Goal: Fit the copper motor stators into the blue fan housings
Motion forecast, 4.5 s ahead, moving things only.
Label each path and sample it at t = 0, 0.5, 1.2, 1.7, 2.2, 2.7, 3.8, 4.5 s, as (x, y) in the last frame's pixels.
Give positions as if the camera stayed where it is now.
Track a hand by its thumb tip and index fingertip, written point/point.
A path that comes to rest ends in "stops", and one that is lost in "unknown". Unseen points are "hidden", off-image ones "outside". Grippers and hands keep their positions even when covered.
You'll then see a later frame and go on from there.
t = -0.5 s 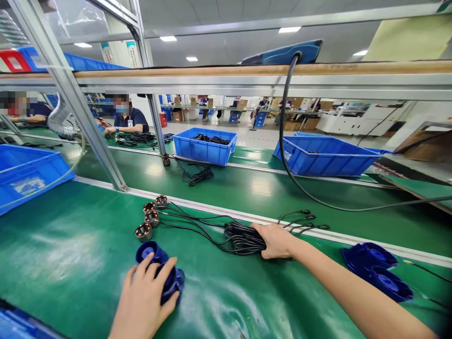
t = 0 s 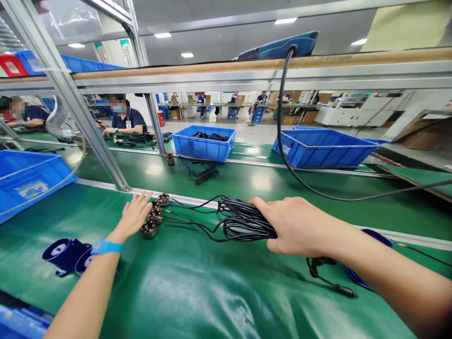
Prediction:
bunch of copper stators with black cables: (234, 219) (305, 285) (317, 287) stops
copper stator with coiled black cable: (204, 173) (204, 173) (204, 173) (217, 177) (221, 184) (236, 153) (434, 251) (407, 299)
left hand: (148, 206)/(149, 197) (192, 215)/(196, 208) (206, 212)/(203, 206) (210, 221)/(208, 212) (213, 221)/(210, 212) (213, 220)/(210, 212) (231, 200)/(239, 186) (239, 215)/(242, 204)
right hand: (274, 238)/(257, 214) outside/(366, 265) (268, 217)/(261, 199) (224, 181)/(222, 175) (229, 196)/(235, 183) (240, 163)/(238, 162) outside outside/(405, 317)

